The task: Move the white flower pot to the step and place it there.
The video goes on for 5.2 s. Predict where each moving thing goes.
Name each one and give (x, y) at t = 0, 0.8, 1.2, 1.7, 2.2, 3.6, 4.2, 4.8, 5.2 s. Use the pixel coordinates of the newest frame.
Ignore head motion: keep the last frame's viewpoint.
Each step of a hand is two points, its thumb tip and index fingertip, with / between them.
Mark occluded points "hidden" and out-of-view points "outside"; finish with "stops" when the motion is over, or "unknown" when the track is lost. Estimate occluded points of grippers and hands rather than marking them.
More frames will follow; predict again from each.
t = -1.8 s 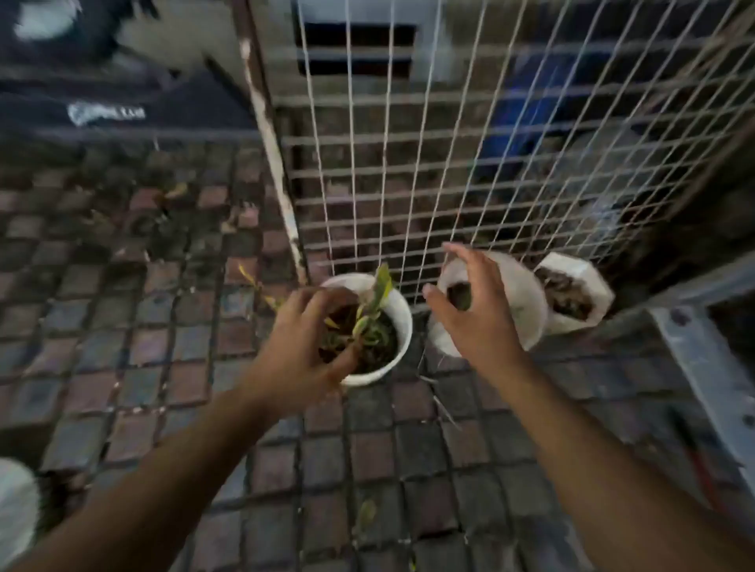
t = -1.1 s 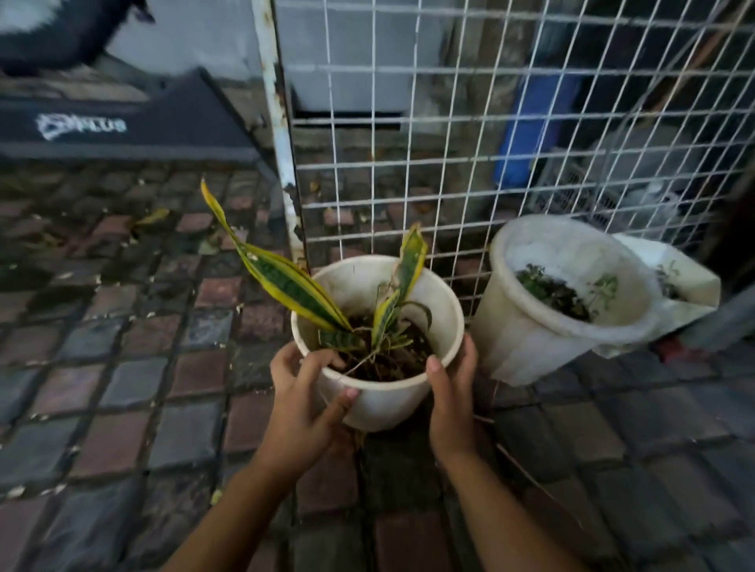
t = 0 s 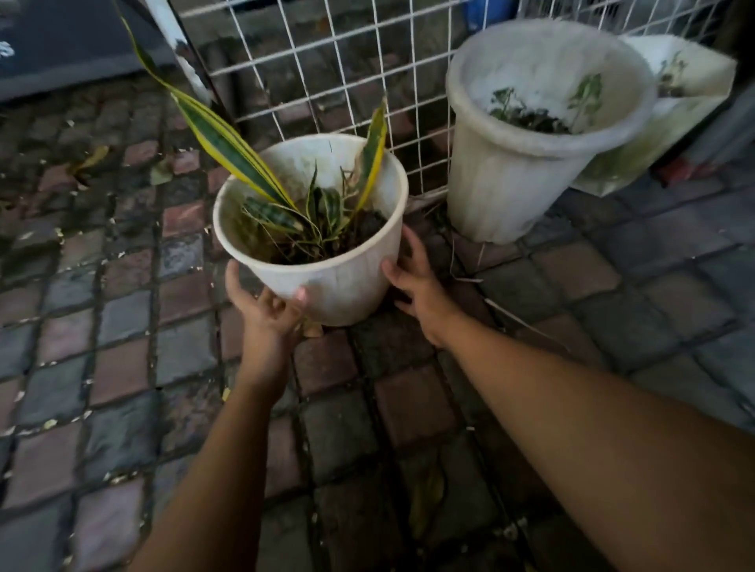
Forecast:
white pot with snake plant: (316, 230) (289, 241) (193, 161) hidden hidden hidden hidden hidden outside
left hand: (310, 288)/(239, 259) (299, 303)/(268, 270) (209, 260)/(160, 224) unknown
right hand: (377, 266)/(394, 231) (344, 250)/(373, 221) (278, 175)/(315, 144) unknown

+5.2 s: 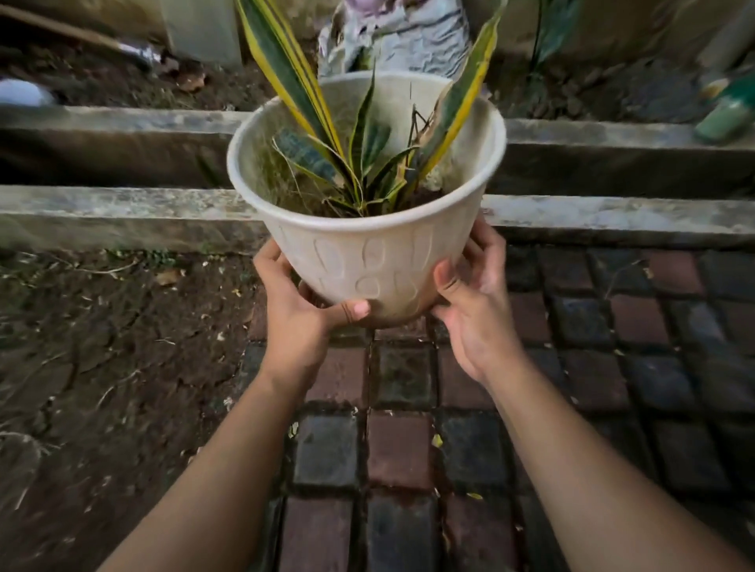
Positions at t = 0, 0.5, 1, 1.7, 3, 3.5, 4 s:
white pot with snake plant: (369, 198) (383, 216) (370, 235) (378, 237) (367, 237) (369, 231) hidden
left hand: (368, 305)/(295, 244) (385, 287)/(324, 225) (372, 313)/(322, 260) (310, 243)/(318, 213) (343, 263)/(323, 261) (359, 262)/(332, 263) unknown
right hand: (424, 258)/(461, 217) (420, 267)/(445, 230) (411, 293)/(434, 252) (426, 247)/(456, 200) (389, 272)/(393, 268) (400, 257)/(401, 266) unknown

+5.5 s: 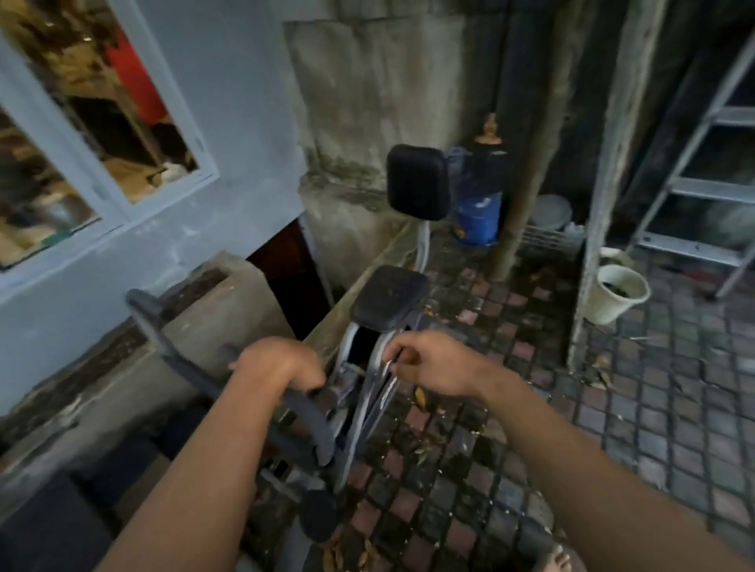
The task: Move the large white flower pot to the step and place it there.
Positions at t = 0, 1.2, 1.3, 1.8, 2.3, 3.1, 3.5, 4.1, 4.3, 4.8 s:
large white ribbed flower pot: (616, 294) (616, 294) (616, 294) (616, 294) (611, 286) (621, 293) (618, 292) (596, 291) (602, 291) (625, 241)
left hand: (308, 378)/(293, 395) (754, 126)/(747, 111) (748, 135)/(737, 120) (686, 255)/(663, 253) (639, 299)/(628, 301) (641, 302)/(628, 301) (633, 303)/(619, 294) (622, 316)/(592, 303) (630, 312)/(597, 301) (649, 265)/(620, 255)
right hand: (391, 369)/(386, 365) outside outside (695, 234)/(691, 222) (642, 289)/(637, 280) (645, 292)/(646, 287) (646, 291)/(629, 287) (624, 312)/(618, 297) (625, 310)/(621, 297) (659, 258)/(647, 244)

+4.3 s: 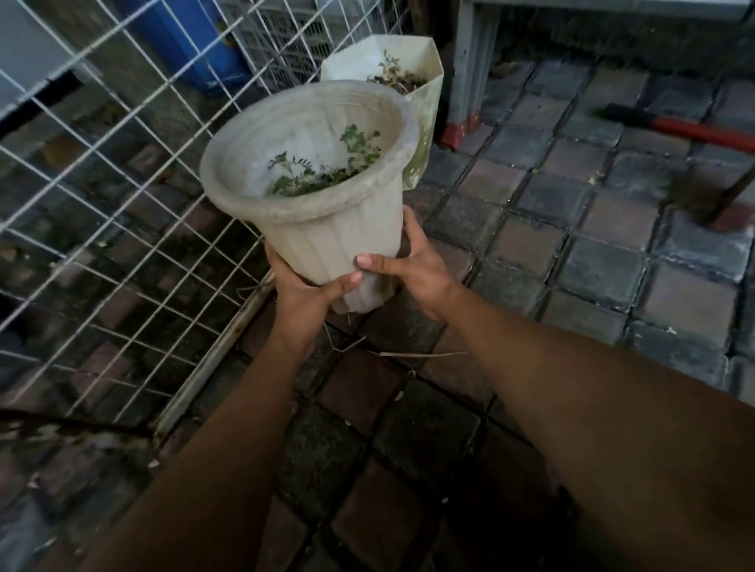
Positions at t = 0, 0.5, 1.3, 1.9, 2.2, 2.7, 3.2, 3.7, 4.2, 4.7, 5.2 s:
large white ribbed flower pot: (324, 191) outside hidden hidden hidden hidden hidden hidden hidden hidden hidden
left hand: (363, 273)/(287, 227) outside unknown
right hand: (358, 265)/(378, 213) outside unknown

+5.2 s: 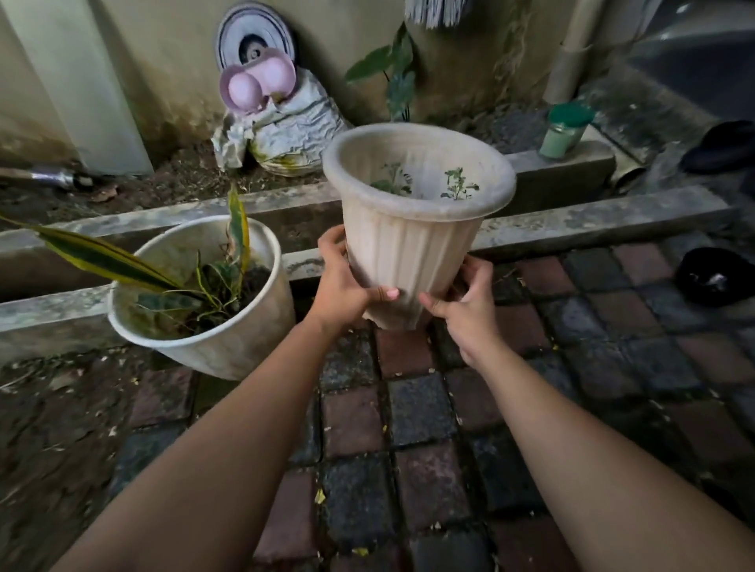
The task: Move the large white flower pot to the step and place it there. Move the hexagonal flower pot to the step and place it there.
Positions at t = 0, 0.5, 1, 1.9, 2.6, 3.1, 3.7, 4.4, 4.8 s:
large white ribbed flower pot: (413, 224) (404, 248) (393, 256) (404, 250) (398, 250) (399, 249) (419, 134) (419, 134) hidden
left hand: (407, 293)/(347, 237) (393, 320)/(347, 260) (322, 275)/(297, 235) (371, 244)/(363, 240) (397, 270)/(372, 261) (396, 260)/(369, 261) (421, 96)/(362, 78) unknown
right hand: (419, 299)/(456, 259) (416, 321)/(440, 285) (448, 275)/(471, 242) (465, 232)/(478, 195) (423, 249)/(424, 265) (430, 246)/(428, 261) (616, 59)/(613, 54) unknown

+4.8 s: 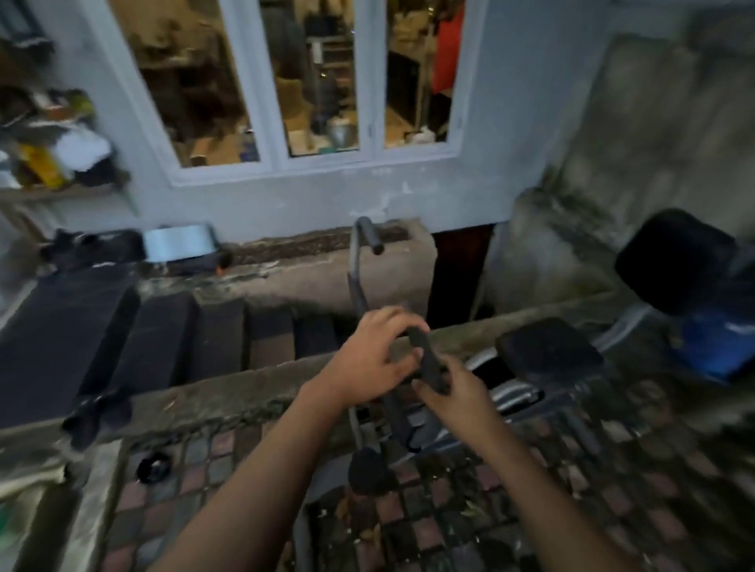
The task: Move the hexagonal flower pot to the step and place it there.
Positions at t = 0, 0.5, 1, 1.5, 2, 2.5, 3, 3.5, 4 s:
left hand: (418, 353)/(426, 333) (487, 363)/(460, 349) outside outside outside outside outside outside outside
right hand: (414, 387)/(423, 375) (534, 387)/(530, 383) outside outside outside outside outside outside outside

